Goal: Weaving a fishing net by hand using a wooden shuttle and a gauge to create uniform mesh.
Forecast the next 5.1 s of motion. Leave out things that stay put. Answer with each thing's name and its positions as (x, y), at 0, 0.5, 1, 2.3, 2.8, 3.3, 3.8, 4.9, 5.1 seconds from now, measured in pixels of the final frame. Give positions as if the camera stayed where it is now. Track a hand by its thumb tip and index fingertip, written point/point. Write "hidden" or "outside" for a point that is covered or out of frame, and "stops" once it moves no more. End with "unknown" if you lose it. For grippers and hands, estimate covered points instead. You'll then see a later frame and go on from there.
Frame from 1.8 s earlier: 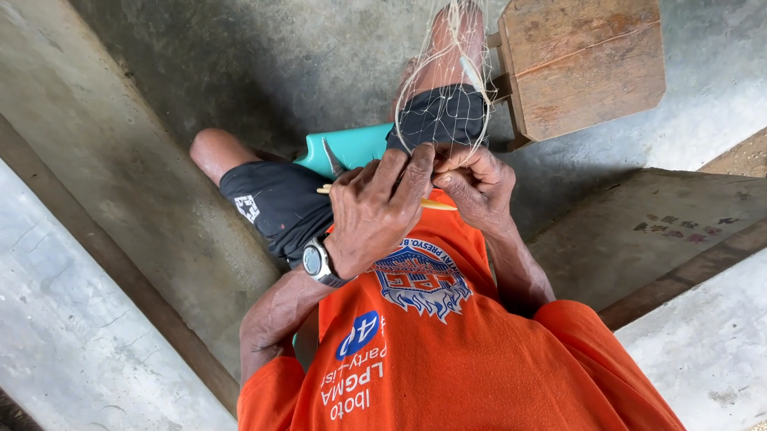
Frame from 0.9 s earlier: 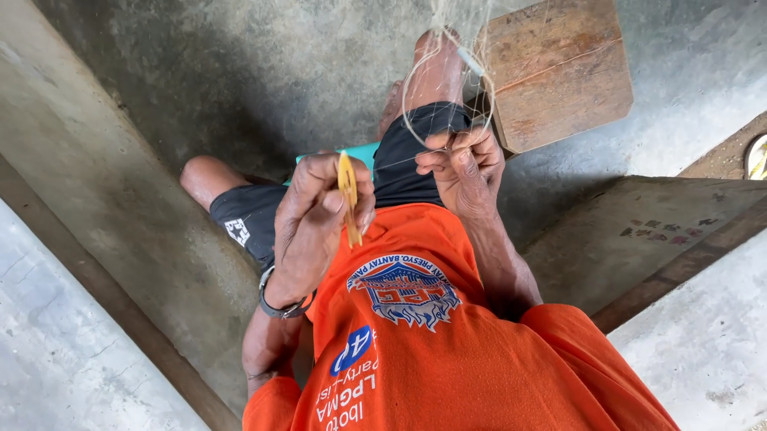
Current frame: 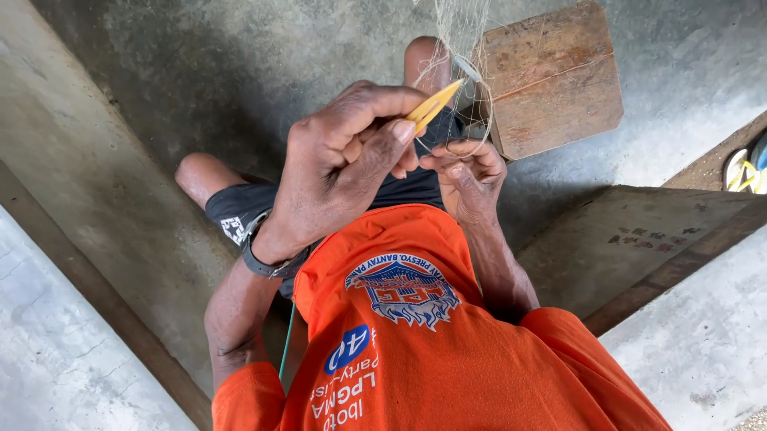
yellow wooden netting shuttle: (425, 111) (512, 138) (447, 190) (376, 158) (461, 234) (388, 269) (393, 210) (410, 287) (300, 161)
white nylon fishing net: (461, 72) (444, 49) (461, 62) (449, 85) (438, 84) (446, 84) (458, 79) (442, 75) (446, 73)
left hand: (407, 126)/(429, 107) (485, 141)/(523, 135) (429, 210)/(468, 169) (382, 158)/(402, 157) (472, 291)/(487, 285) (377, 265)/(391, 248) (402, 214)/(416, 194) (403, 322)/(409, 321) (285, 161)/(305, 142)
right hand: (452, 167)/(453, 150) (409, 92)/(409, 85) (479, 119)/(462, 138) (468, 153)/(448, 171) (456, 149)/(436, 168) (459, 159)/(445, 168) (469, 156)/(453, 167) (454, 146)/(441, 148) (457, 146)/(437, 154)

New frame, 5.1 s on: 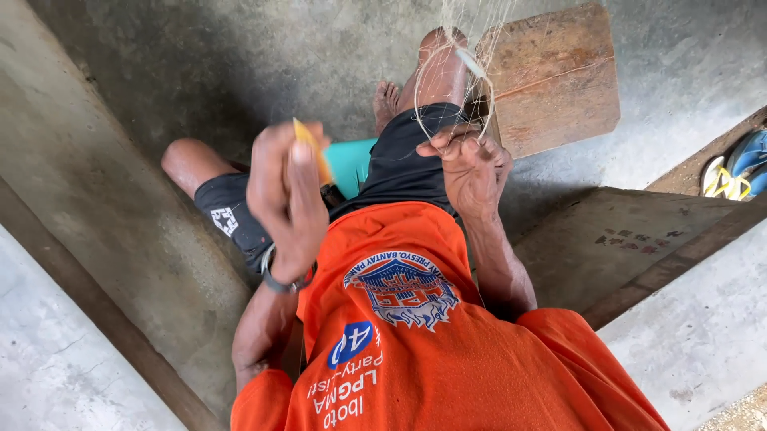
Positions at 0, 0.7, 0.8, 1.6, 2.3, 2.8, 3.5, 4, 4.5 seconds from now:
yellow wooden netting shuttle: (312, 152) (228, 106) (225, 122) (417, 149) (332, 221) (325, 273) (352, 182) (415, 158) (343, 196)
white nylon fishing net: (461, 66) (485, 47) (506, 52) (460, 74) (456, 72) (465, 73) (486, 63) (449, 72) (482, 63)
left hand: (297, 152)/(316, 131) (197, 123)/(190, 106) (235, 128)/(241, 111) (429, 161)/(445, 158) (337, 192)/(367, 167) (337, 261)/(358, 246) (394, 178)/(399, 167) (438, 165)/(459, 170) (358, 187)/(372, 163)
right hand: (468, 142)/(446, 150) (490, 139)/(486, 144) (502, 136)/(485, 139) (471, 161)/(464, 175) (462, 149)/(445, 154) (447, 158)/(453, 154) (493, 139)/(474, 153) (475, 150)/(454, 166) (493, 145)/(467, 150)

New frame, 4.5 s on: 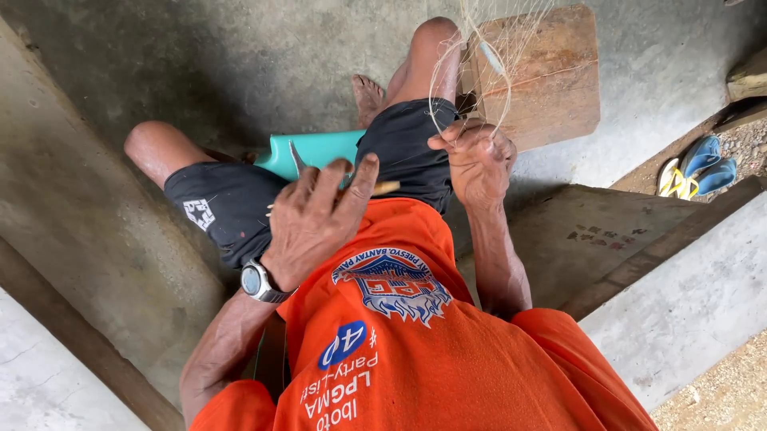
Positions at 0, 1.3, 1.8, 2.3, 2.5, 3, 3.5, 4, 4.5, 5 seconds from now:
yellow wooden netting shuttle: (342, 196) (362, 128) (342, 160) stops
white nylon fishing net: (482, 60) (526, 70) (525, 88) (574, 77) (583, 72) (585, 89) (581, 95) (565, 97) (542, 87) (532, 80)
small knife with dark handle: (298, 160) (298, 160) (289, 161) (323, 160) (397, 212) (529, 159) (555, 168) (391, 248) (246, 218) (237, 193)
left hand: (355, 185)/(371, 162) (342, 141)/(344, 141) (297, 173)/(300, 177) (323, 150)/(316, 150) (437, 193)/(437, 201) (529, 158)/(527, 181) (543, 158)/(527, 189) (415, 249)/(380, 255) (250, 202)/(267, 232) (227, 172)/(230, 179)
right hand: (489, 145)/(461, 148) (502, 150)/(511, 145) (513, 179)/(522, 169) (531, 151)/(539, 152) (537, 151)/(544, 153) (548, 172)/(554, 169) (532, 184)/(539, 180) (555, 180)/(563, 175) (545, 168)/(553, 162) (534, 164)/(546, 156)

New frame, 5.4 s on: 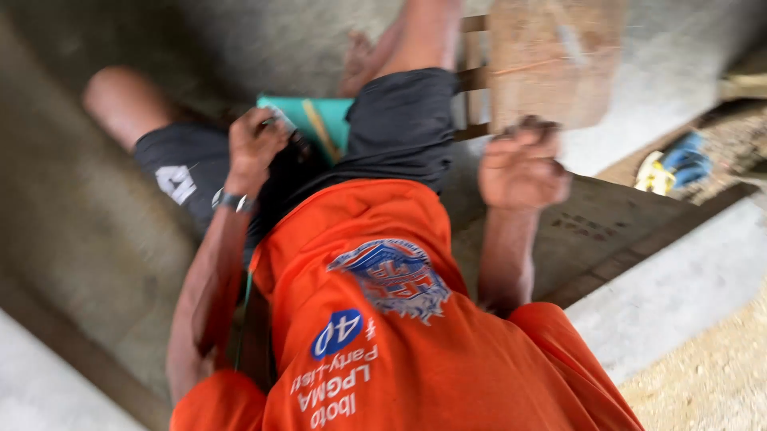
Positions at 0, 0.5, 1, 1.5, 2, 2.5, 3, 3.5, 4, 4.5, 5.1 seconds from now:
white nylon fishing net: (563, 54) outside outside outside outside outside outside outside outside outside outside
small knife with dark handle: (291, 138) (304, 157) stops
left hand: (281, 120)/(277, 118) outside/(342, 7) outside outside outside outside (139, 42)/(198, 20) (129, 48)/(182, 19) (254, 53)/(235, 33) (170, 37)/(183, 22) (129, 34)/(154, 27)
right hand: (554, 172)/(552, 132) (411, 100)/(375, 143) outside outside (379, 82)/(350, 68) outside (486, 22)/outside (474, 24)/(465, 27) (409, 70)/(441, 43) (415, 27)/(416, 10) (405, 60)/(389, 2)

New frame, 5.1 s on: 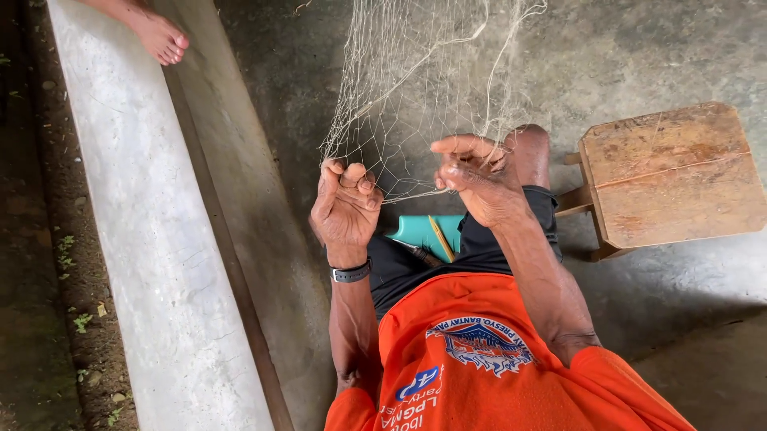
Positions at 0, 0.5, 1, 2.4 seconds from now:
white nylon fishing net: (425, 84) (470, 89) (571, 172) (545, 80)
small knife with dark handle: (422, 254) (422, 254) (403, 248) (430, 182)
left hand: (329, 174)/(337, 170) (351, 163)/(381, 144) (397, 245)/(385, 253) (435, 187)/(459, 182)
right hand: (446, 170)/(437, 146) (466, 171)/(467, 161) (591, 179)/(597, 207) (504, 167)/(505, 153)

